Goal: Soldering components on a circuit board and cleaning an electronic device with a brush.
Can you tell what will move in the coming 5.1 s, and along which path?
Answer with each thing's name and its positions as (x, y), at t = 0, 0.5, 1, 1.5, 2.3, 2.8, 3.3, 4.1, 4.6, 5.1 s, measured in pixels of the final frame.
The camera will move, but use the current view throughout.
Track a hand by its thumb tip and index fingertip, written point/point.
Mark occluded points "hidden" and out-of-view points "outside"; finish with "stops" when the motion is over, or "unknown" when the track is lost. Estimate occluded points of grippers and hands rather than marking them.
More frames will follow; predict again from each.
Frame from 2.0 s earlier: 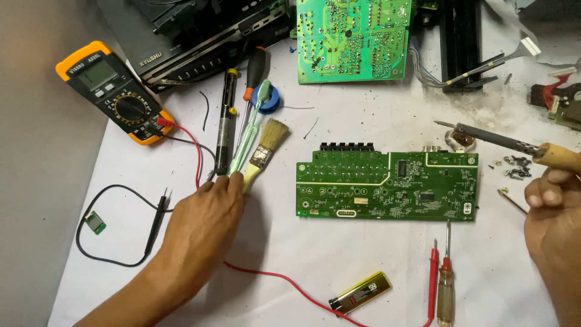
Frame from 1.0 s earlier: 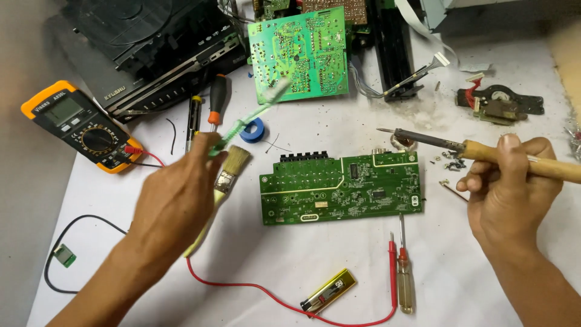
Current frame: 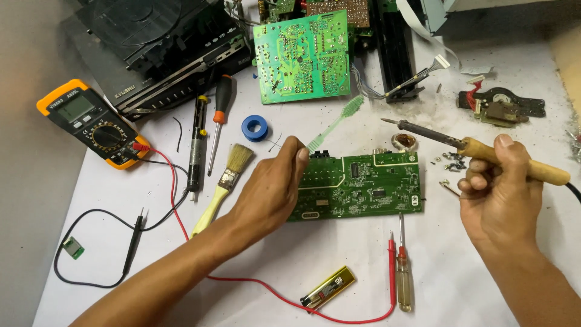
soldering iron with wooden handle: (468, 147) (460, 152) (444, 147) (425, 155) (423, 159) (441, 155) (434, 162) (426, 175) stops
green toothbrush: (317, 142) (320, 141) (322, 145) (293, 132) (289, 135) (277, 128) (239, 174) (268, 165) stops
left hand: (306, 154)/(297, 169) (308, 156)/(300, 167) (306, 157)/(297, 173) (277, 143)/(267, 159) (275, 147)/(263, 153) (263, 140)/(251, 146) (233, 184)/(224, 186) (290, 222)/(271, 166) stops
right hand: (501, 138)/(498, 153) (492, 141)/(493, 159) (468, 150)/(470, 151) (438, 173)/(446, 163) (432, 178)/(445, 175) (455, 171)/(466, 169) (463, 164)/(466, 160) (448, 163)/(453, 177) stops

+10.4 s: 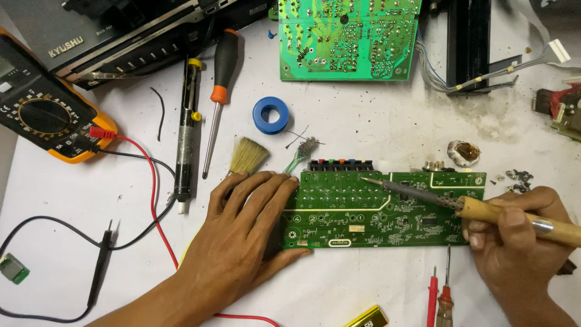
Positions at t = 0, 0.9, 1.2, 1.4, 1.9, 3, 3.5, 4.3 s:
soldering iron with wooden handle: (467, 208) (463, 207) (468, 204) (466, 204) (464, 205) (456, 207) stops
right hand: (507, 203)/(501, 210) (503, 204)/(499, 211) (505, 198)/(499, 206) (504, 199)/(498, 205) (501, 200)/(495, 206) (495, 208)/(492, 210) (492, 208)/(491, 211) (498, 209)/(494, 213)

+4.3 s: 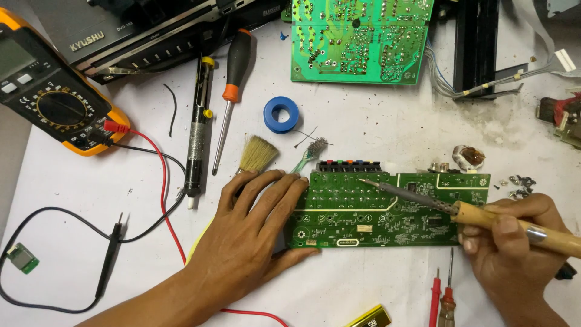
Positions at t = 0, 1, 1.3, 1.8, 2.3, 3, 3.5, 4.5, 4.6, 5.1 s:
soldering iron with wooden handle: (462, 213) (460, 213) (466, 216) (450, 218) (449, 216) (453, 212) (449, 213) (448, 218) (444, 216) (440, 215)
right hand: (503, 213)/(498, 217) (497, 213)/(494, 217) (505, 218)/(502, 220) (490, 222)/(487, 221) (487, 217)/(485, 222) (492, 218)/(489, 216) (485, 218)/(484, 217) (489, 225)/(484, 222) (485, 223)/(479, 222) (480, 224)/(478, 222)

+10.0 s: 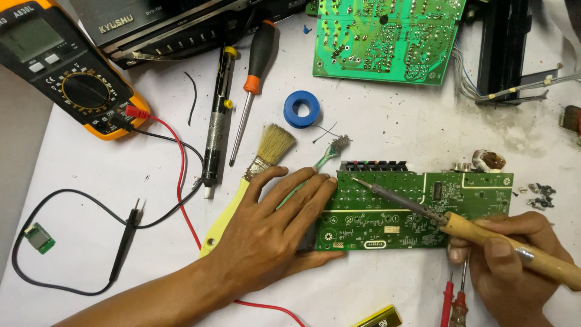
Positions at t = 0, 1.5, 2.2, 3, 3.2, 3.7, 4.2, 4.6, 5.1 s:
soldering iron with wooden handle: (450, 224) (457, 221) (452, 219) (454, 222) (450, 222) (446, 220) (453, 222) (514, 217) (524, 215)
right hand: (493, 236)/(489, 232) (500, 229)/(492, 227) (494, 230)/(488, 224) (497, 239)/(488, 228) (491, 238)/(488, 230) (486, 237)/(487, 226) (497, 241)/(491, 228) (574, 227)/(555, 225) outside/(566, 225)

